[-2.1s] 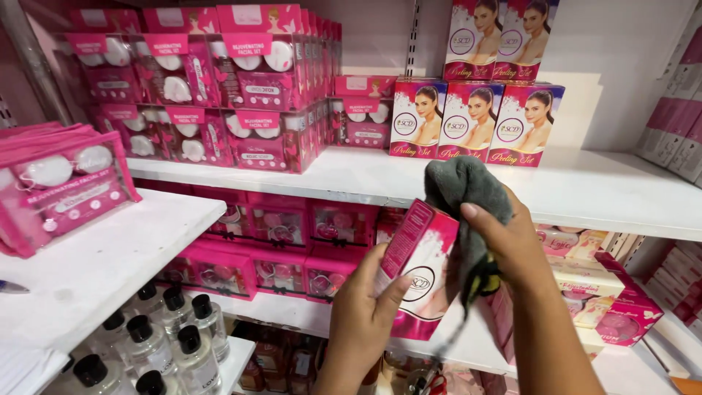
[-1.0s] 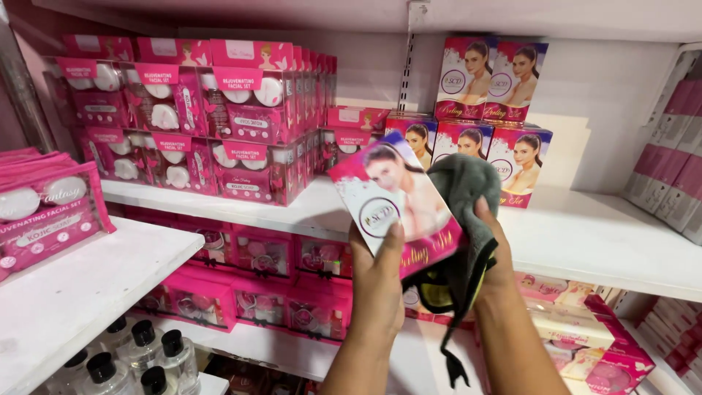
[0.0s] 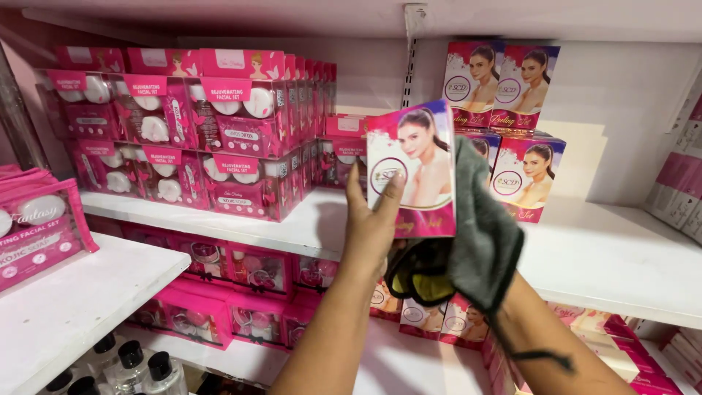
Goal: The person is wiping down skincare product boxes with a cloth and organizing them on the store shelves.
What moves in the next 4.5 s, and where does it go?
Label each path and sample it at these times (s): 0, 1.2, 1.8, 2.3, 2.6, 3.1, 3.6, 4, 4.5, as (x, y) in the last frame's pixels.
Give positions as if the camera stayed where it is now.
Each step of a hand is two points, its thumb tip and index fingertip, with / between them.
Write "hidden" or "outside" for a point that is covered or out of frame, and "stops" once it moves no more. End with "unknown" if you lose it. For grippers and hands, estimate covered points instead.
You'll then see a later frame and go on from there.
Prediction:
gray and yellow cloth: (474, 236) (472, 155) (497, 154) (475, 218) (489, 231) (462, 191) (563, 138) (574, 212) (574, 212)
SCD Peeling Set box: (410, 172) (415, 197) (452, 198) (421, 199) (391, 171) (400, 160) (441, 170) (483, 137) (565, 80)
left hand: (398, 176)/(360, 161) (427, 209)/(403, 180) (443, 214)/(414, 177) (418, 216)/(382, 183) (396, 188)/(365, 168) (408, 167)/(388, 179) (432, 174)/(419, 167) (474, 149)/(447, 112) (527, 107)/(507, 65)
right hand: (469, 197)/(465, 158) (443, 199)/(460, 146) (505, 143)/(490, 124) (477, 227)/(478, 178) (498, 236)/(475, 201) (441, 224)/(466, 181) (544, 141)/(593, 119) (562, 177)/(591, 164) (573, 100)/(582, 59)

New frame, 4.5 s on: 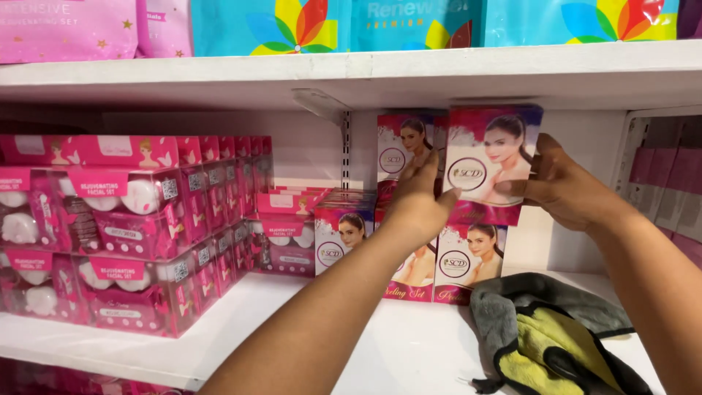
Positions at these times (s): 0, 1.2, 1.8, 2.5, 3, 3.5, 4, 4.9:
gray and yellow cloth: (554, 335) (554, 335) (554, 335) (554, 335) (554, 335) (554, 335) (554, 335) outside
SCD Peeling Set box: (490, 165) (467, 163) (464, 161) (462, 161) (462, 163) stops
left hand: (457, 191)/(431, 148) (414, 174)/(389, 159) (415, 192)/(373, 162) (413, 170)/(371, 144) (413, 177)/(369, 149) (402, 210)/(370, 164) (362, 315)/(344, 255) outside
right hand: (502, 186)/(506, 142) (467, 189)/(491, 149) (469, 182)/(487, 165) (464, 180)/(477, 167) (465, 186)/(478, 187) (413, 221)/(445, 180) (392, 306)/(406, 236) outside/(429, 372)

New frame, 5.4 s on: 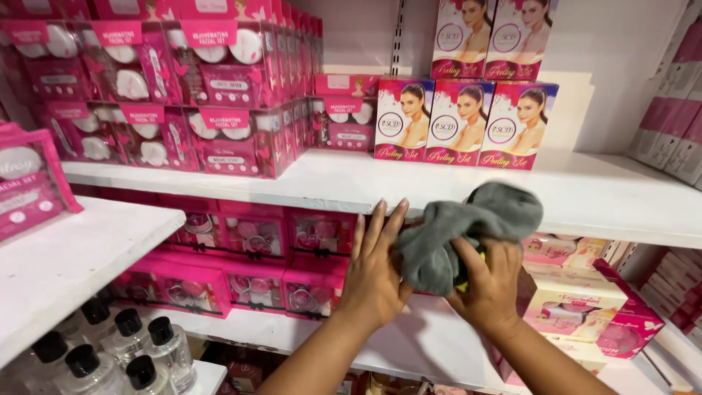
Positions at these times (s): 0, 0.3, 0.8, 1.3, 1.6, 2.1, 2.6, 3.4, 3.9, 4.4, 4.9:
gray and yellow cloth: (466, 233) (479, 242) (455, 237) (428, 246) (430, 252) (422, 272) (443, 285) (464, 249) (448, 272) (429, 296) (409, 309)
SCD Peeling Set box: (418, 264) (418, 264) (418, 264) (401, 264) (409, 264) (410, 301) (410, 332) (383, 317) (383, 261) (337, 263) (316, 271)
left hand: (418, 277)/(417, 240) (413, 298)/(411, 249) (404, 270)/(406, 237) (399, 252)/(407, 239) (403, 269)/(403, 240) (424, 270)/(418, 249) (409, 290)/(414, 253) (407, 335)/(376, 286) (399, 292)/(369, 259) (365, 283)/(326, 256) (329, 325)/(291, 277)
right hand: (444, 275)/(460, 234) (457, 277)/(477, 245) (443, 260)/(464, 239) (419, 257)/(440, 232) (426, 266)/(435, 233) (415, 299)/(423, 253) (463, 341)/(441, 270) (455, 298)/(471, 210) (431, 283)/(444, 241) (405, 305)/(415, 272) (401, 325)/(408, 275)

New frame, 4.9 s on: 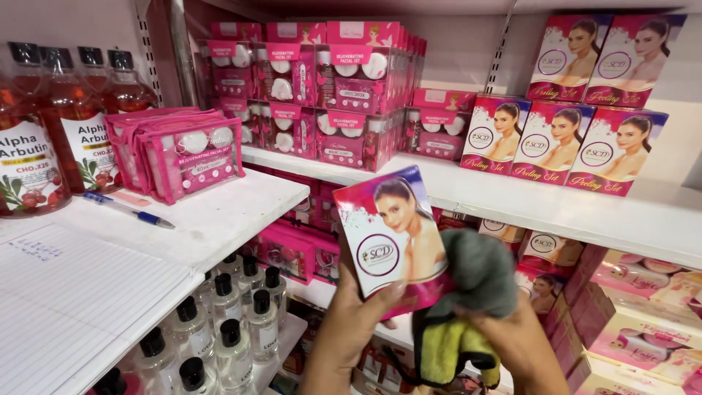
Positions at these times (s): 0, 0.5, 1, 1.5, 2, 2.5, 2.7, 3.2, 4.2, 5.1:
gray and yellow cloth: (472, 291) (502, 220) (507, 219) (525, 214) (647, 144) stops
SCD Peeling Set box: (393, 241) (434, 269) (427, 184) (473, 149) (477, 131) (537, 104) (573, 68) (578, 57) (558, 66) (562, 61)
left hand: (400, 285)/(369, 246) (431, 303)/(396, 233) (423, 212)/(392, 183) (482, 166)/(437, 136) (487, 149)/(463, 139) (542, 119)/(499, 105) (583, 80)/(547, 61) (540, 77)/(551, 53) (530, 92)/(524, 81) (537, 96)/(521, 58)
right hand: (463, 303)/(473, 264) (504, 221)/(493, 209) (516, 232)/(499, 200) (498, 175)/(480, 178) (631, 157)/(626, 115) (601, 107)/(589, 85) (601, 84)/(614, 50) (599, 68)/(625, 28) (589, 92)/(606, 55) (568, 93)/(589, 54)

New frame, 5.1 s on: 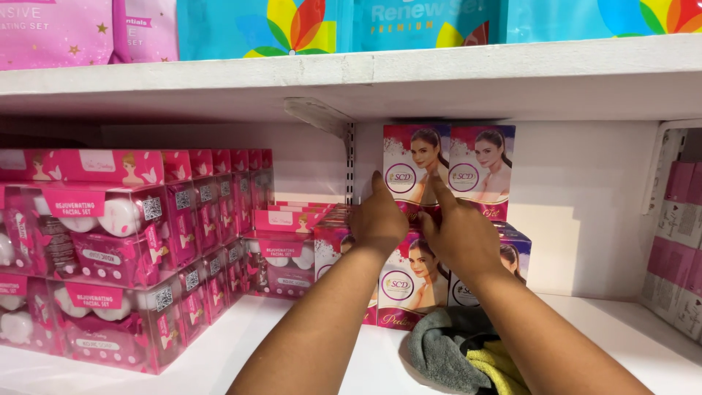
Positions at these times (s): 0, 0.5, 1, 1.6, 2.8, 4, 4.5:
gray and yellow cloth: (461, 351) (461, 351) (461, 352) outside outside outside outside
SCD Peeling Set box: (416, 172) (442, 161) stops
left hand: (395, 215)/(370, 171) (379, 293)/(368, 234) outside/(351, 367) outside outside/(446, 341) outside/(442, 388) outside
right hand: (423, 217)/(436, 171) (388, 235)/(414, 235) (443, 376)/(467, 323) outside outside outside outside

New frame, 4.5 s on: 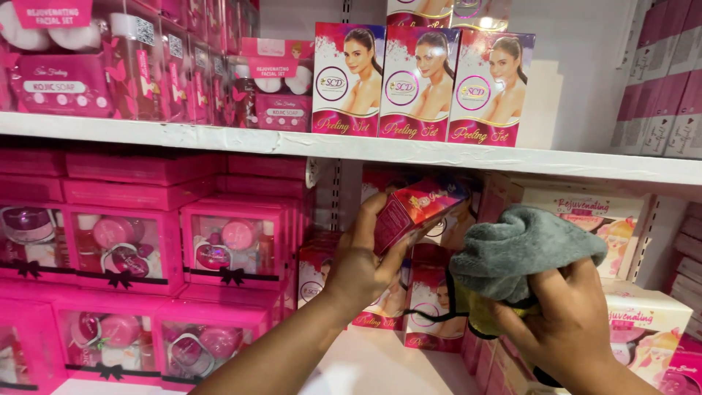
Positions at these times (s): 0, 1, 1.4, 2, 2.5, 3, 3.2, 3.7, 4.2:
gray and yellow cloth: (518, 263) (593, 49) (456, 8) outside outside (443, 220) (439, 215) (400, 254) (380, 332)
SCD Peeling Set box: (420, 212) outside (337, 118) outside outside (122, 5) (108, 10) (166, 150) (77, 164)
left hand: (407, 240)/(387, 194) (448, 59)/outside (392, 112)/(283, 38) (414, 25)/outside outside (7, 31)/outside (274, 139)/outside (111, 310)/(121, 147) (28, 179)/(84, 156)
right hand: (493, 299)/(517, 238) (519, 108)/(525, 74) (440, 64)/(459, 18) outside outside (313, 288)/(375, 218) (350, 269)/(366, 233) (381, 259)/(404, 207) (392, 276)/(368, 246)

